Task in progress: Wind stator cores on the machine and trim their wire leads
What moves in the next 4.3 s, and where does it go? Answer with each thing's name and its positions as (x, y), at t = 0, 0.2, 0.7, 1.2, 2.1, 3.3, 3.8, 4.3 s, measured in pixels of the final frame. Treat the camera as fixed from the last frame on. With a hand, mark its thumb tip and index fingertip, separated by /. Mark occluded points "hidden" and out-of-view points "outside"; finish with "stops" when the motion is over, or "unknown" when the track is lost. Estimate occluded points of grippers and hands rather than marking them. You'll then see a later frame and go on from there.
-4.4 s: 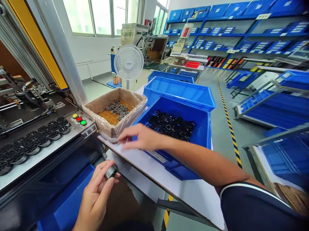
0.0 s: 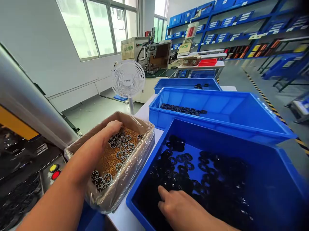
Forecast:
silver stator core: hidden hidden (107, 135) hidden hidden outside hidden hidden
black plastic end cap: hidden hidden hidden (116, 220) hidden outside hidden hidden
left hand: (124, 128)/(124, 125) (126, 128)/(124, 126) (106, 143)/(114, 134) unknown
right hand: (172, 216)/(167, 213) (167, 214)/(165, 215) (165, 200)/(156, 199) (127, 226)/(123, 219) unknown

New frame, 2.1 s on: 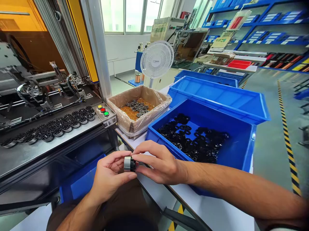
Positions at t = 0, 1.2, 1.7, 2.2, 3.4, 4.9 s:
silver stator core: (127, 164) (127, 155) (120, 161) (114, 164) (127, 166) hidden
black plastic end cap: (133, 164) (130, 159) (120, 162) (110, 165) hidden hidden
left hand: (137, 177)/(131, 154) (131, 162)/(129, 146) (131, 165)/(128, 150) (122, 171)/(122, 152) (139, 181)/(133, 155) (55, 126)/(51, 115)
right hand: (137, 168)/(133, 159) (136, 147)/(137, 137) (169, 126)/(171, 123) (166, 119)/(170, 121) (136, 172)/(132, 166) (162, 133)/(160, 131)

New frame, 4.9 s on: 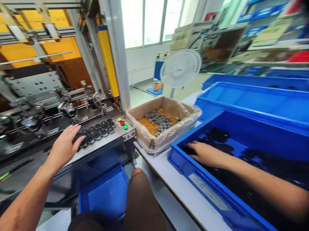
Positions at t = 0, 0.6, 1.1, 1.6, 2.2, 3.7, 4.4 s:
silver stator core: hidden hidden hidden hidden (134, 177) (147, 190) (148, 190)
black plastic end cap: hidden hidden hidden hidden (164, 162) (153, 192) (153, 193)
right hand: (192, 152)/(189, 149) (203, 154)/(195, 154) (203, 157)/(194, 159) (201, 161)/(201, 166) (163, 169)/(161, 154) (157, 198)/(153, 186) (159, 199)/(153, 189)

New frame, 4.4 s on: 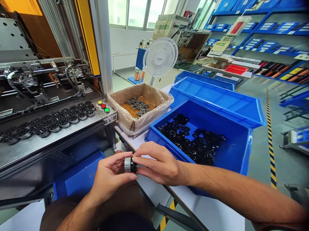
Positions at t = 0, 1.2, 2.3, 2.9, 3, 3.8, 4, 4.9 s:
silver stator core: (128, 165) (125, 154) (127, 164) (128, 165) (128, 165) (133, 169) (123, 164) hidden
black plastic end cap: (133, 166) (126, 159) hidden hidden hidden hidden hidden hidden
black plastic end cap: hidden hidden (135, 165) (134, 165) (134, 165) (138, 169) (127, 165) hidden
left hand: (137, 178)/(133, 154) (129, 158)/(128, 148) (138, 178)/(132, 155) (140, 176)/(133, 154) (140, 176)/(133, 154) (144, 185)/(139, 158) (126, 170)/(126, 152) (57, 134)/(51, 121)
right hand: (138, 170)/(134, 162) (165, 124)/(163, 124) (135, 173)/(136, 172) (138, 171)/(134, 160) (137, 170)/(134, 160) (140, 175)/(136, 161) (138, 174)/(134, 161) (165, 124)/(160, 121)

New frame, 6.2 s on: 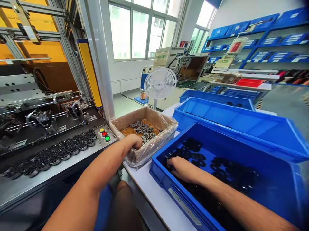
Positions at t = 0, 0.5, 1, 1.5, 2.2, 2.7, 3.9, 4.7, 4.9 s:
silver stator core: hidden hidden (121, 171) (100, 227) (110, 224) (109, 228) (109, 229) (103, 204) (101, 203)
black plastic end cap: hidden hidden hidden outside (115, 230) outside outside (105, 211) hidden
left hand: (148, 145)/(147, 141) (149, 144)/(148, 140) (128, 182)/(123, 163) outside/(107, 207) outside/(116, 207) outside/(117, 210) outside/(123, 209) (104, 209)/(109, 195) (104, 206)/(108, 194)
right hand: (176, 172)/(170, 171) (178, 173)/(173, 174) (177, 162)/(175, 161) (119, 228)/(108, 229) outside/(110, 224) outside/(110, 228) outside (171, 149)/(172, 151) (173, 167)/(174, 162)

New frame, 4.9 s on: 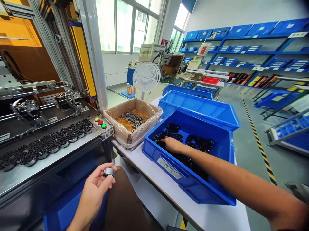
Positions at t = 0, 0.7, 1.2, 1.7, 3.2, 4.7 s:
silver stator core: (109, 172) (104, 187) outside hidden outside hidden
black plastic end cap: hidden (155, 136) outside hidden outside hidden
left hand: (113, 173)/(113, 166) (114, 198)/(110, 173) outside unknown
right hand: (160, 145)/(161, 141) (156, 140)/(152, 134) outside unknown

